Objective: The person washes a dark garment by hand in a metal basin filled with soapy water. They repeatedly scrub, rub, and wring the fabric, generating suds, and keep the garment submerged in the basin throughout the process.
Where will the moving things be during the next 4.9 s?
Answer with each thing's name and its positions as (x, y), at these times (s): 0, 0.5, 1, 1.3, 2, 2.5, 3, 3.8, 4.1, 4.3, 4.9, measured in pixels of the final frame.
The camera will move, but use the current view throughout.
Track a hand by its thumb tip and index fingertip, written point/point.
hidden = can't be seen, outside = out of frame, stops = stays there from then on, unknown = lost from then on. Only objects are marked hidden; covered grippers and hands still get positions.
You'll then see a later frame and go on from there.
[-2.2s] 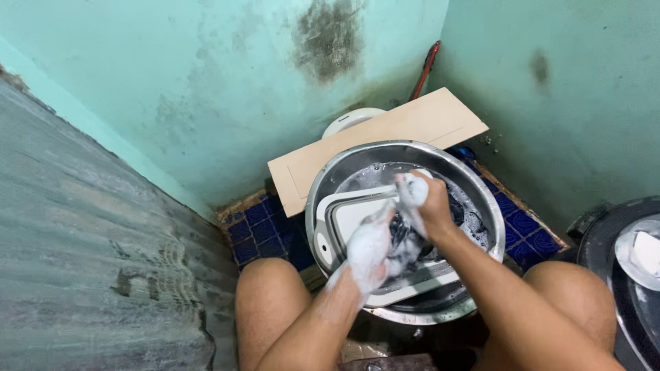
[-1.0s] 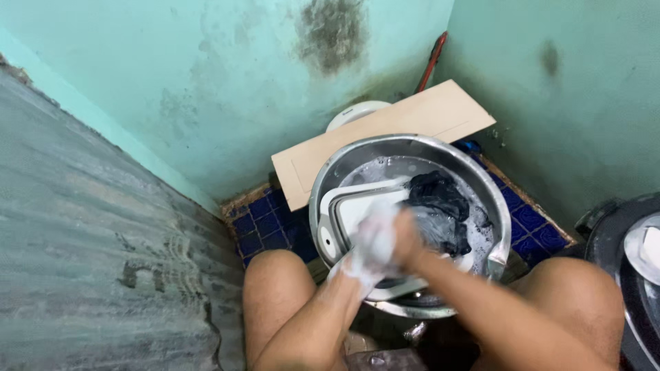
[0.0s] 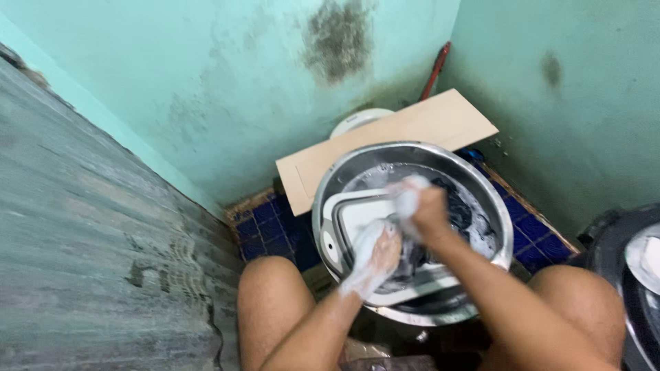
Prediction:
dark garment: (421, 235) (432, 223) (424, 231) (427, 234) (427, 227) (426, 211) (434, 224) (428, 223) (405, 234) (433, 225) (425, 239)
left hand: (389, 214)/(401, 213) (383, 212)/(394, 212) (395, 218)/(403, 222) (388, 214)/(396, 218) (395, 227)/(387, 212) (390, 201)/(392, 193) (381, 214)/(391, 220) (382, 212)/(388, 216) (389, 216)/(392, 216) (373, 202)/(379, 200) (412, 219)/(395, 201)
right hand: (393, 205)/(394, 201) (383, 214)/(391, 208) (390, 223)/(387, 214) (391, 210)/(382, 214) (419, 178)/(428, 182) (446, 174)/(438, 174) (408, 200)/(394, 202) (389, 221)/(391, 216) (394, 194)/(401, 187) (371, 247)/(354, 221) (415, 203)/(411, 197)

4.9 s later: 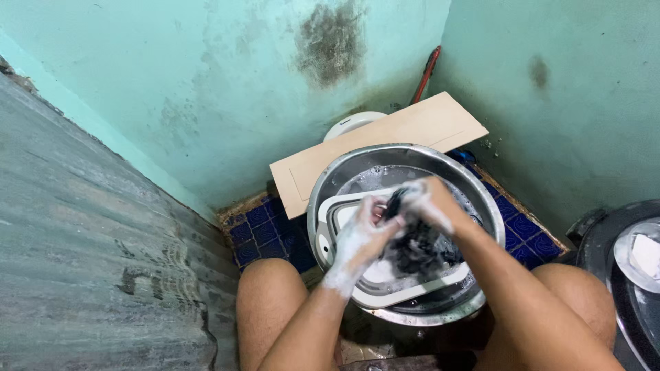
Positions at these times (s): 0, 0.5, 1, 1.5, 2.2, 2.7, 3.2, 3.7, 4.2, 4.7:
dark garment: (418, 241) (428, 204) (429, 221) (427, 219) (427, 188) (412, 196) (431, 153) (405, 205) (387, 219) (390, 217)
left hand: (404, 222)/(387, 204) (393, 202)/(379, 198) (402, 218)/(396, 205) (393, 206)/(384, 203) (378, 168)/(392, 152) (410, 173)/(415, 174) (381, 126)/(396, 116) (359, 163)/(347, 140) (334, 206)/(329, 190) (359, 223)/(348, 222)
right hand: (407, 206)/(403, 200) (449, 157)/(443, 162) (417, 175)/(417, 178) (427, 168)/(431, 164) (466, 152)/(466, 146) (436, 129)/(438, 105) (443, 179)/(453, 164) (456, 171)/(453, 166) (453, 219)/(457, 213) (440, 181)/(439, 178)

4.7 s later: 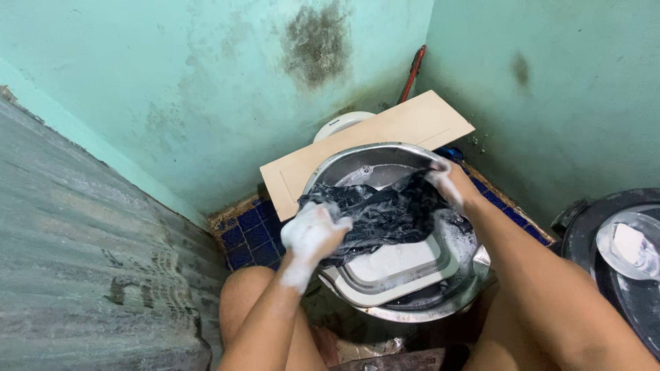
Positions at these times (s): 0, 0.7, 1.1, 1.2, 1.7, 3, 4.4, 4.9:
dark garment: (379, 213) (377, 213) (374, 220) (375, 219) (373, 221) (376, 223) (395, 212) (399, 249)
left hand: (348, 221)/(337, 220) (380, 187)/(386, 171) (376, 192)/(374, 188) (381, 194)/(381, 197) (383, 205)/(382, 193) (375, 199)/(392, 198) (349, 181)/(368, 169) (378, 204)/(388, 198)
right hand: (429, 177)/(428, 173) (414, 208)/(406, 193) (405, 190)/(404, 188) (405, 185)/(404, 184) (409, 223)/(412, 195) (378, 200)/(382, 193) (435, 137)/(435, 136) (381, 188)/(380, 186)

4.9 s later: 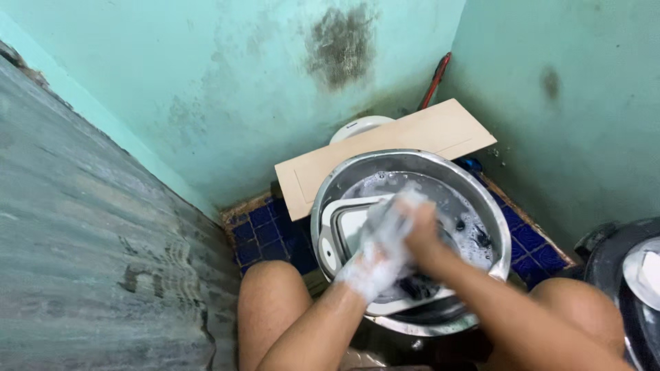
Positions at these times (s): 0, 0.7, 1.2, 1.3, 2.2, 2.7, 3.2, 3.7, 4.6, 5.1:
dark garment: (417, 258) (407, 237) (429, 237) (423, 234) (405, 239) (423, 244) (420, 258) (412, 254) (437, 227) (430, 241)
left hand: (398, 211)/(408, 205) (353, 183)/(361, 176) (403, 214)/(416, 213) (395, 211)/(400, 202) (354, 185)/(362, 178) (381, 205)/(403, 206) (393, 216)/(409, 218) (389, 203)/(400, 205) (406, 217)/(409, 212) (391, 198)/(406, 194)
right hand: (401, 195)/(399, 193) (430, 215)/(428, 204) (452, 158)/(448, 162) (447, 161)/(448, 168) (426, 212)/(416, 199) (373, 231)/(376, 217) (385, 211)/(388, 207) (387, 207)/(394, 194) (488, 178)/(476, 178) (387, 234)/(384, 230)

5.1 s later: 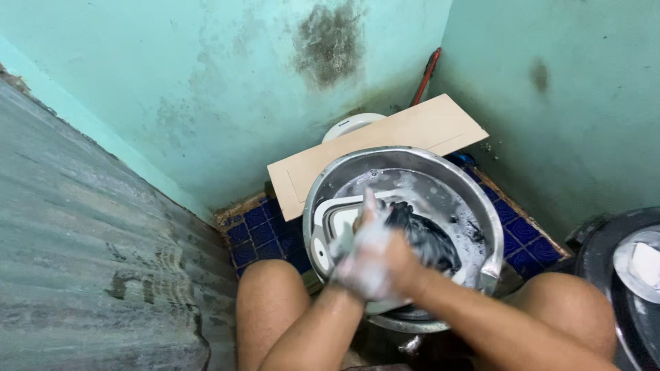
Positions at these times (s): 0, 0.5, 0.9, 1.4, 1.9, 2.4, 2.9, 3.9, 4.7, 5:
dark garment: (421, 241) (409, 259) (409, 262) (414, 254) (447, 223) (443, 219) (414, 229) (411, 245) (407, 253) (410, 261)
left hand: (382, 198)/(396, 194) (393, 222)/(406, 221) (390, 214)/(402, 215) (395, 202)/(391, 205) (375, 194)/(384, 191) (407, 220)/(403, 220) (367, 185)/(388, 181) (377, 191)/(381, 197) (363, 202)/(379, 203) (383, 223)/(392, 218)
right hand: (378, 235)/(375, 231) (376, 228)/(383, 213) (385, 210)/(380, 199) (392, 217)/(393, 199) (539, 116)/(526, 124) (487, 138)/(478, 149) (425, 173)/(428, 173) (406, 235)/(410, 208) (400, 202)/(385, 208) (372, 216)/(373, 211)

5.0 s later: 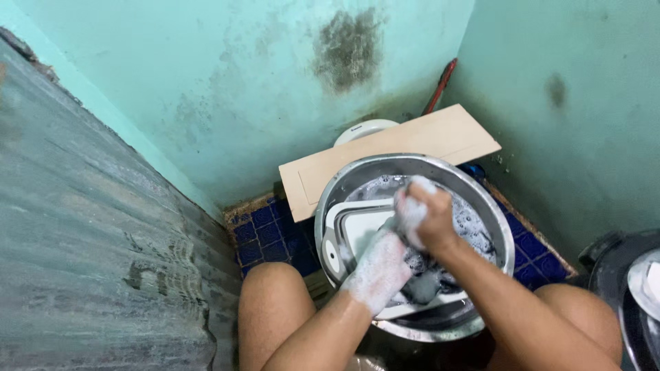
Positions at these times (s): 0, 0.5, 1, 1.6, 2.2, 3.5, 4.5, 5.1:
dark garment: (423, 264) (427, 242) (412, 253) (416, 262) (431, 242) (450, 224) (420, 237) (421, 260)
left hand: (398, 225)/(406, 220) (408, 229)/(408, 218) (377, 200)/(374, 202) (397, 211)/(386, 201) (389, 210)/(401, 205) (421, 223)/(408, 225) (377, 184)/(400, 182) (398, 224)/(412, 215)
right hand: (387, 217)/(387, 212) (385, 234)/(386, 233) (397, 218)/(400, 187) (407, 230)/(404, 197) (402, 222)/(401, 216) (509, 147)/(498, 136) (441, 189)/(433, 189) (404, 205)/(396, 203)

